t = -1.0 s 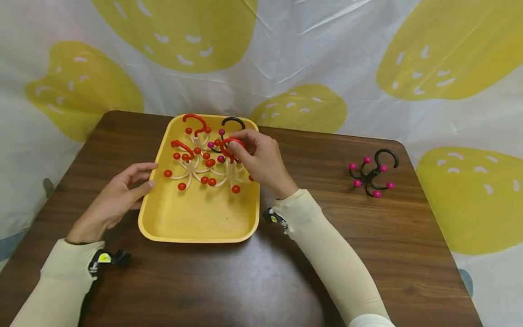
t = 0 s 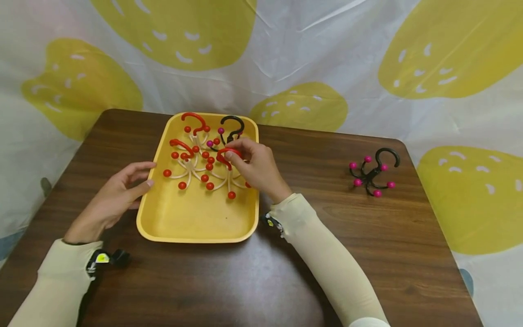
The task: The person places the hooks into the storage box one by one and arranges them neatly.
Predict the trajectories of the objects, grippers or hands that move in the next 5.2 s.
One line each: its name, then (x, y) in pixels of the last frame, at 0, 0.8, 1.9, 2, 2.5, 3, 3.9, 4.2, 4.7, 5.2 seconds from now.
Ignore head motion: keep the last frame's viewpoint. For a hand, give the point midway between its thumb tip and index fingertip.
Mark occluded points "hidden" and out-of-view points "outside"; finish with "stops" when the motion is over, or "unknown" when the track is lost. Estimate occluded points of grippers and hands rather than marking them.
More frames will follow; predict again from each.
right hand: (231, 152) (239, 145) (282, 132) (286, 131) (313, 129) (342, 133) (391, 149) (399, 154) (388, 155) (381, 152)

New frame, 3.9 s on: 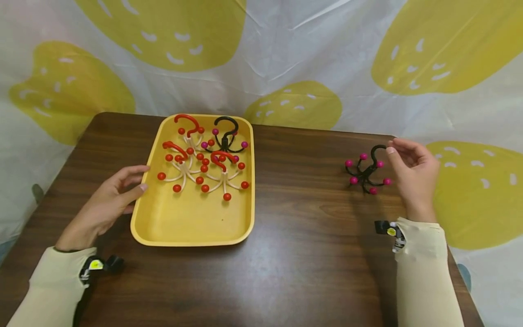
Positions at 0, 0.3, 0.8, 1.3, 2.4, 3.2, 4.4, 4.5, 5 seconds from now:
black multi-prong hook with pink tips: (369, 171) (369, 171) (369, 171) (370, 170) (374, 172) (362, 169) (310, 163) (306, 161) (276, 163)
right hand: (385, 146) (395, 151) (384, 152) (376, 149) (382, 149) (373, 145) (328, 131) (322, 129) (286, 132)

